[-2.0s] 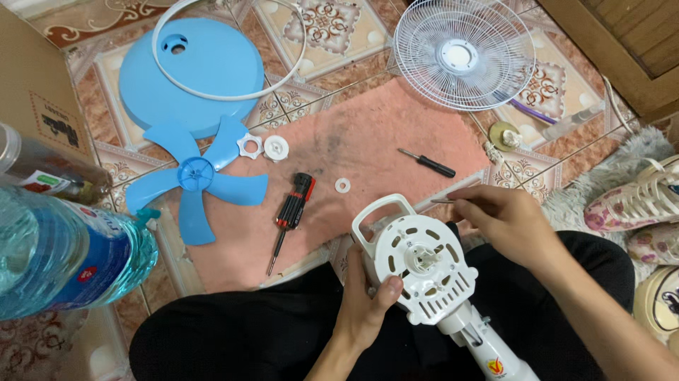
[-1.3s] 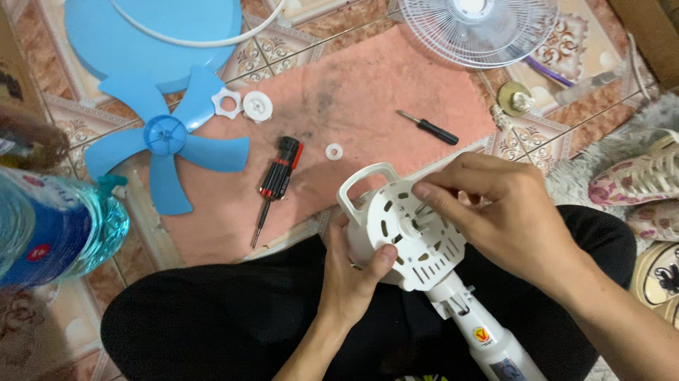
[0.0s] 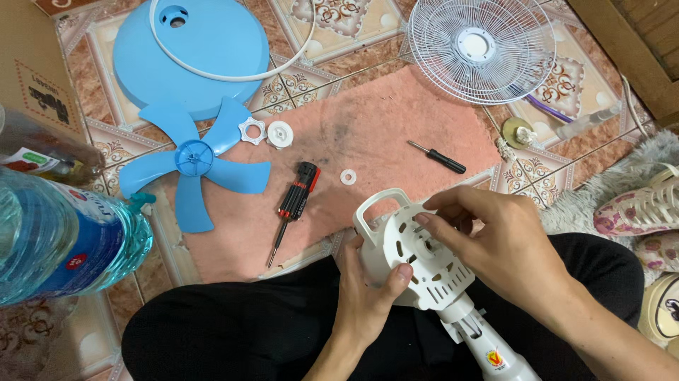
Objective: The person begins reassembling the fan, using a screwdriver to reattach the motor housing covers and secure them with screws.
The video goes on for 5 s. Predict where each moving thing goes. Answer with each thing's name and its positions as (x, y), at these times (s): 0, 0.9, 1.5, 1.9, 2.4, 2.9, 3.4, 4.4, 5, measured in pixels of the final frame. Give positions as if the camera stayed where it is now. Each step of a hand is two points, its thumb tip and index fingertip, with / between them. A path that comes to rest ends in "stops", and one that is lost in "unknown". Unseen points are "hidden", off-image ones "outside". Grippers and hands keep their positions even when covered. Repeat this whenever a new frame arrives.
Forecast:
white fan motor head with stand column: (420, 259) (420, 260) (417, 244) (420, 290) (420, 305) (417, 234) (428, 271) (413, 258) (405, 254)
small metal screwdriver bit with black end: hidden (423, 228) (379, 176) (379, 176) (379, 176) (379, 176) (379, 176) (379, 176) (424, 192)
left hand: (407, 275)/(378, 236) (406, 276)/(376, 238) (399, 266)/(363, 217) (366, 254)/(358, 249) (366, 263)/(353, 259) (391, 245)/(365, 202) (395, 291)/(380, 222) (397, 268)/(372, 245) (399, 268)/(363, 240)
right hand: (425, 227)/(428, 219) (442, 228)/(440, 226) (395, 109)/(392, 114) (396, 98)/(392, 94) (383, 101)/(379, 95) (400, 126)/(395, 123) (451, 255)/(414, 251) (407, 185)/(404, 179) (433, 199)/(421, 191)

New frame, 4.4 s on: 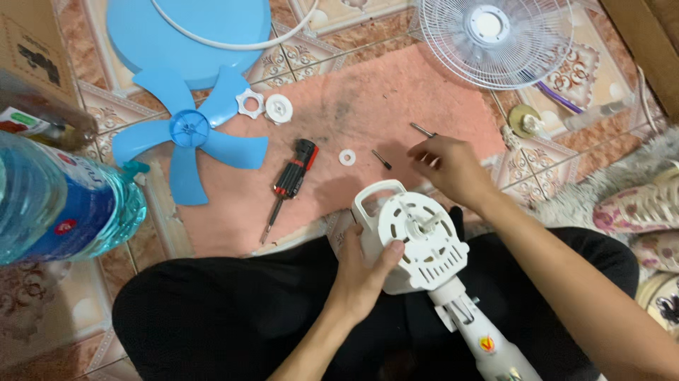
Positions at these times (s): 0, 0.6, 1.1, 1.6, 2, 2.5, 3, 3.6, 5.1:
small metal screwdriver bit with black end: (381, 160) (433, 177) (419, 215) (418, 220) stops
left hand: (399, 252)/(374, 228) (402, 252)/(366, 222) (407, 267)/(358, 233) (405, 272)/(356, 235) (409, 275)/(359, 238) (406, 272)/(359, 237) (407, 274)/(360, 237) (407, 273)/(361, 237) (405, 269)/(366, 238)
right hand: (414, 169)/(411, 163) (442, 184)/(430, 175) (441, 212)/(435, 219) (428, 211)/(443, 225) (417, 212)/(445, 225) (427, 214)/(461, 232) (432, 228)/(420, 215) (430, 227)/(426, 217) (429, 229)/(430, 220)

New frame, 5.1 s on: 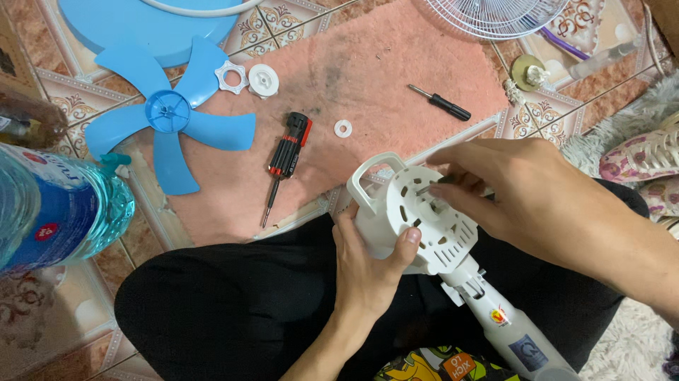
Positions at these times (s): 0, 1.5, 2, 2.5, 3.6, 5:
white fan motor head with stand column: (421, 224) (437, 256) (436, 249) (433, 242) (429, 236) (446, 260)
small metal screwdriver bit with black end: (424, 190) (409, 119) (410, 109) (439, 212) (431, 202) (499, 213)
left hand: (415, 241)/(369, 211) (401, 295)/(375, 191) (402, 282)/(373, 187) (404, 272)/(363, 193) (407, 266)/(364, 195) (415, 279)/(397, 209)
right hand: (438, 196)/(438, 187) (418, 125)/(417, 120) (424, 114)/(423, 110) (458, 216)/(450, 208) (485, 204)/(439, 196) (537, 217)/(517, 210)

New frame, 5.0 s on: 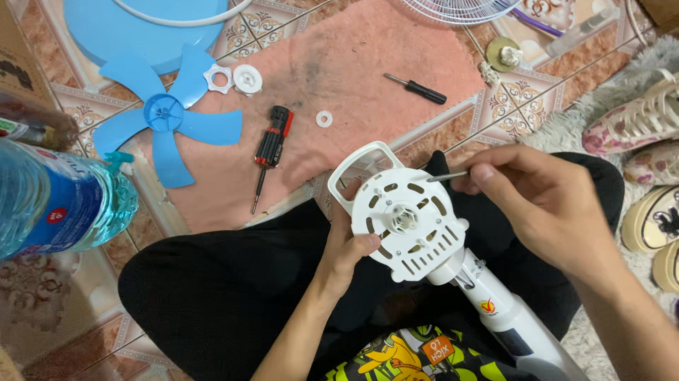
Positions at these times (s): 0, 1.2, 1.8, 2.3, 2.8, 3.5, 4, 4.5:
white fan motor head with stand column: (408, 226) (456, 229) (454, 226) (453, 226) (456, 229) stops
small metal screwdriver bit with black end: (448, 177) (484, 193) (468, 187) (462, 186) (450, 192) (452, 190) (454, 188) hidden
left hand: (376, 242)/(366, 184) (435, 201)/(382, 165) (433, 190)/(385, 161) (429, 193)/(385, 162) (428, 194)/(388, 166) (441, 195)/(390, 166) (437, 196)/(389, 165) (426, 195)/(388, 165)
right hand: (480, 176)/(464, 172) (509, 199)/(490, 187) (483, 185)/(476, 177) (475, 176)/(472, 180) (463, 191)/(501, 196) (442, 192)/(486, 198) (519, 188)/(496, 197) (513, 193)/(490, 206)

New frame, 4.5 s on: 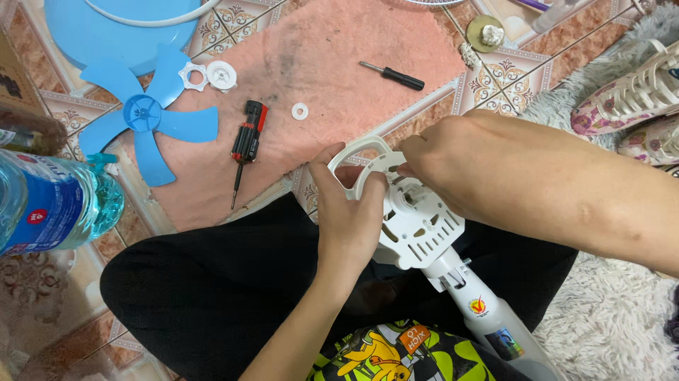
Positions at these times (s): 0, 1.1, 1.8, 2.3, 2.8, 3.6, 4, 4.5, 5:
white fan motor head with stand column: (414, 216) (406, 215) (395, 223) (386, 233) (294, 179) (315, 90) (314, 85) (257, 35) (374, 70)
left hand: (375, 184)/(346, 154) (383, 198)/(340, 158) (362, 205)/(331, 167) (320, 175)/(307, 159) (188, 131)/(208, 91) (255, 138)/(299, 89) (266, 135)/(295, 84) (222, 109)/(216, 40) (416, 175)/(361, 93)
right hand: (465, 178)/(443, 193) (398, 197)/(421, 176) (383, 103)/(390, 111) (455, 250)/(424, 258) (416, 330)/(387, 275) (372, 281)/(370, 211) (379, 295)/(358, 224) (358, 282)/(341, 181) (419, 80)/outside

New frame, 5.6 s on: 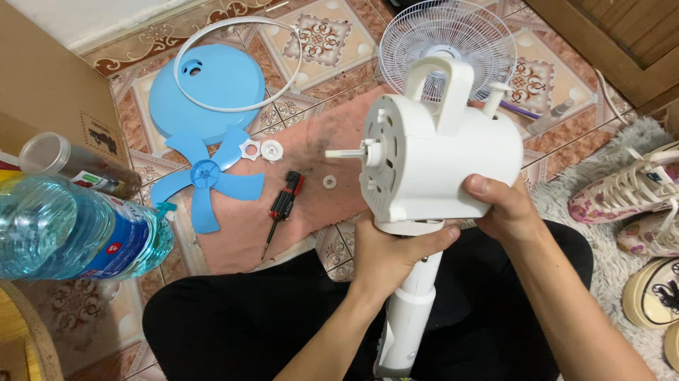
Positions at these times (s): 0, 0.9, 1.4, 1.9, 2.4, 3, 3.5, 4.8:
white fan motor head with stand column: (437, 169) (402, 148) (403, 148) (419, 151) (428, 161) (427, 155) (428, 161) (428, 172)
left hand: (457, 240)/(419, 198) (423, 194)/(406, 195) (428, 193)/(409, 186) (433, 224)/(424, 189) (432, 243)/(426, 230) (432, 234)/(423, 211) (440, 237)/(432, 210) (419, 244)/(422, 231)
right hand: (470, 192)/(460, 129) (419, 139)/(407, 134) (427, 134)/(409, 130) (455, 148)/(444, 94) (462, 169)/(460, 91) (481, 159)/(453, 86) (486, 158)/(459, 106) (460, 163)/(467, 106)

